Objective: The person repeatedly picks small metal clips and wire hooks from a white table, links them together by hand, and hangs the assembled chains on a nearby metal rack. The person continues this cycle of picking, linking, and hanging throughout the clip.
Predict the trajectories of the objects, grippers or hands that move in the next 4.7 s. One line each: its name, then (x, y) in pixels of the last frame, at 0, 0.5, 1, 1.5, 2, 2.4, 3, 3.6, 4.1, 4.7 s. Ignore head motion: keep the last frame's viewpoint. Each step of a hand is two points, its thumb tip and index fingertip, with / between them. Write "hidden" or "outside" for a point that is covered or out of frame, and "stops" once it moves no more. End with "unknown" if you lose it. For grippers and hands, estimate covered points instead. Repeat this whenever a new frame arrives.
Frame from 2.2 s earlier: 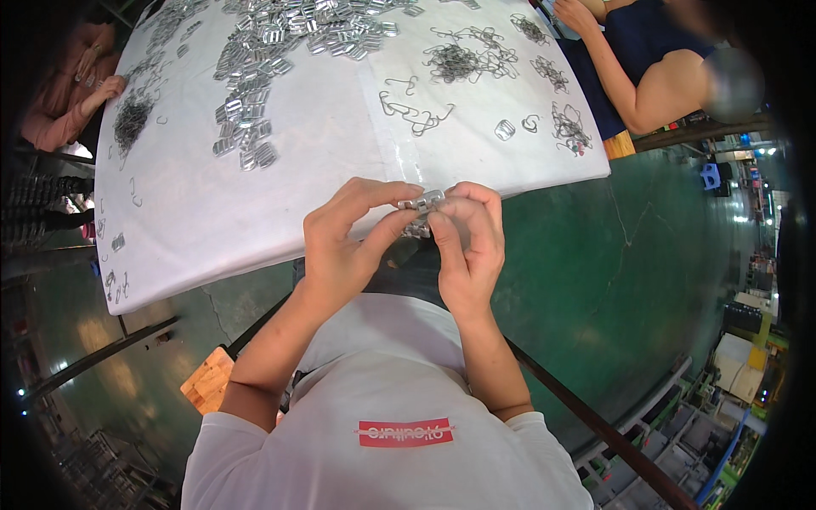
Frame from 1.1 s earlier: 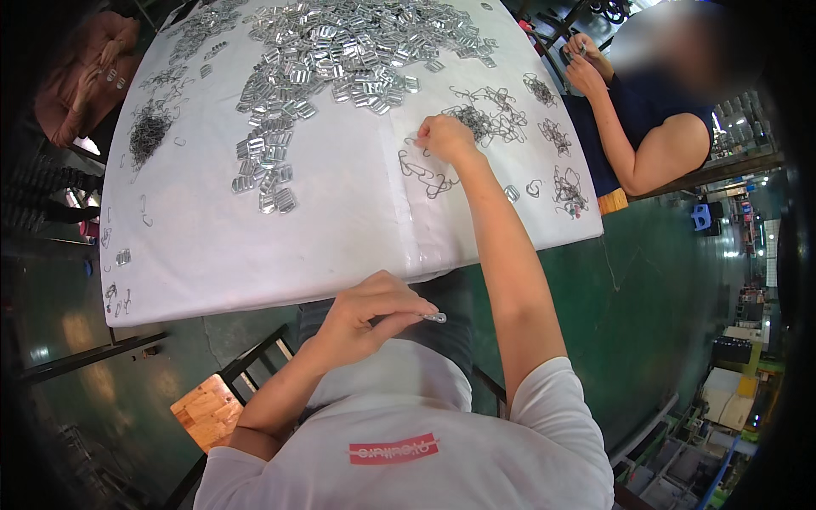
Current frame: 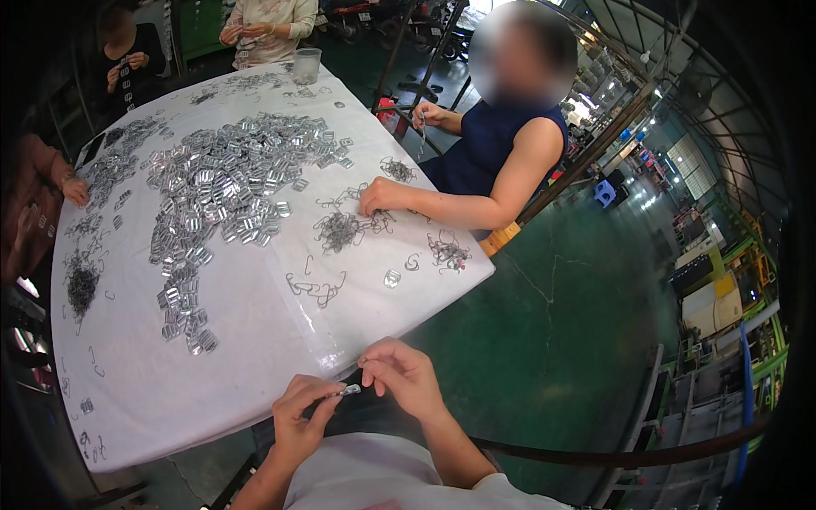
long chain of metal clips: (349, 390) (353, 392) (347, 390) (339, 389) (339, 395) (331, 399) (335, 394) (341, 384) (344, 383) (336, 406)
thin wire hook: (356, 370) (362, 375) (361, 383) (346, 384) (347, 392) (341, 391) hidden hidden hidden hidden
silver slotted clip: hidden hidden hidden hidden hidden hidden (212, 317) (334, 371) (347, 375) (339, 405)
left hand: (337, 398)/(339, 387) (340, 400)/(340, 391) (338, 398)/(343, 385) (337, 394)/(340, 380) (341, 401)/(343, 384) (277, 367)/(271, 349) (209, 322)/(210, 310) (329, 383)/(332, 350) (334, 386)/(333, 357) (330, 415)/(328, 398)
right hand: (369, 366)/(364, 360) (376, 369)/(369, 362) (371, 385)/(374, 379) (363, 381)/(367, 376) (363, 385)/(362, 381) (363, 382)/(363, 379) (352, 384)/(355, 379) (348, 374)/(353, 370) (350, 385)/(353, 376) (318, 280)/(317, 280)

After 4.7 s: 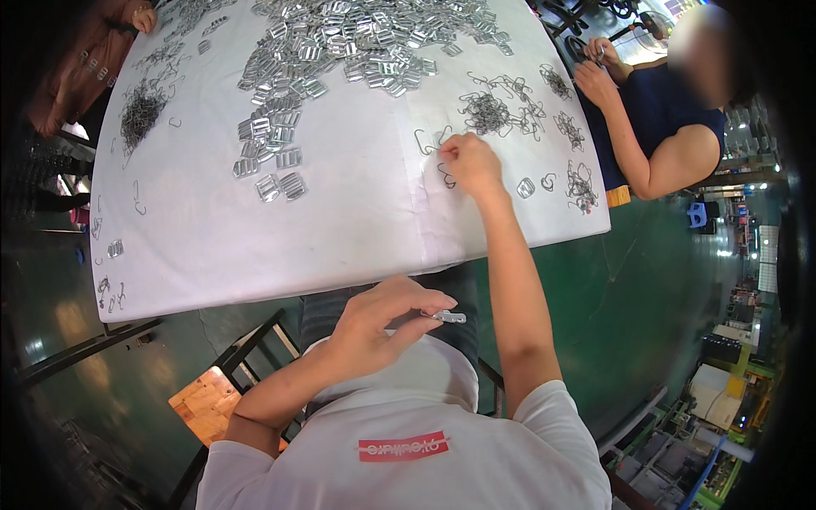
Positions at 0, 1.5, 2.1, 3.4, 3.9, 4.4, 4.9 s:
long chain of metal clips: (446, 316) (453, 278) (592, 382) outside outside outside outside
silver slotted clip: (450, 316) (544, 306) hidden hidden hidden hidden hidden
thin wire hook: (441, 152) (570, 306) hidden hidden hidden hidden hidden
left hand: (433, 323)/(443, 304) (536, 309)/(547, 293) (522, 252)/(543, 247) (494, 225)/(496, 228) (496, 221)/(496, 227) (498, 217)/(499, 224) (499, 213)/(498, 222)
right hand: (444, 156)/(442, 155) (572, 310)/(576, 305) unknown

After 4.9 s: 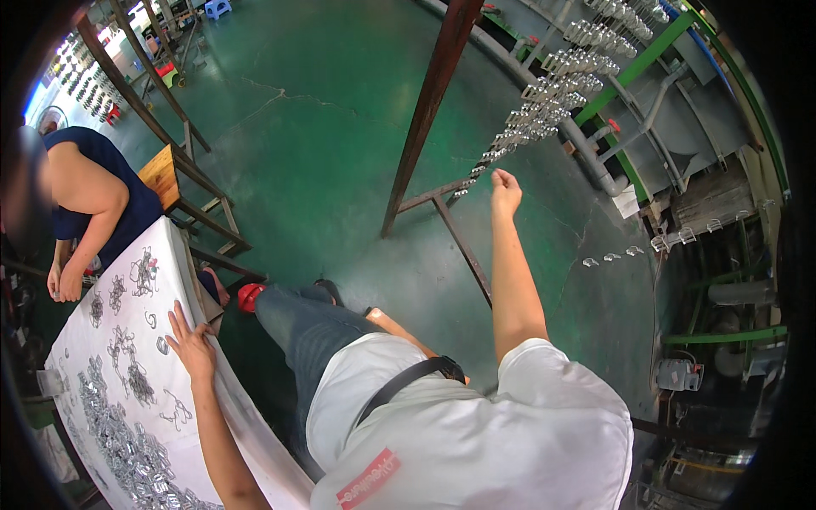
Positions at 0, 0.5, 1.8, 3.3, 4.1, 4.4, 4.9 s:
short chain of metal clips: hidden (462, 180) (464, 185) (197, 346) (239, 425) (235, 434) (245, 438)
silver slotted clip: hidden hidden hidden (182, 475) (213, 429) (218, 442) (231, 425)
left hand: (200, 339)/(207, 336) (200, 341)/(207, 338) (207, 336)/(210, 327) (186, 479)/(178, 475) (222, 436)/(207, 433) (231, 449)/(215, 450) (238, 448)/(222, 445)
right hand: (495, 171)/(497, 169) (473, 164)/(476, 164) (483, 173)/(484, 173) (184, 314)/(177, 312) (235, 413)/(231, 408) (230, 424)/(226, 418) (248, 419)/(240, 414)

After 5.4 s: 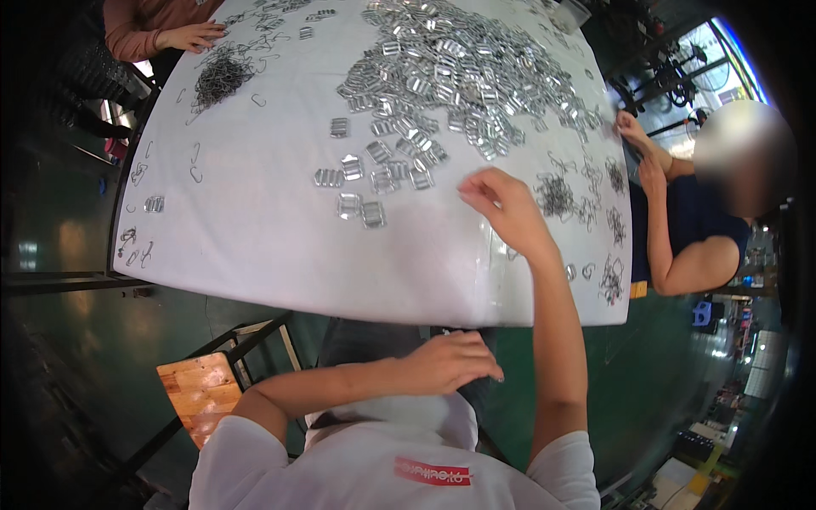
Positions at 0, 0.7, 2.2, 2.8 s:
thin wire hook: hidden (391, 119) (533, 355) (534, 354)
left hand: (481, 377)/(497, 377) (468, 367)/(489, 360) (491, 357)/(500, 347) (502, 351)/(511, 339)
right hand: (468, 198)/(470, 192) (398, 123)/(403, 121) (531, 361)/(533, 357) (531, 354)/(533, 351)

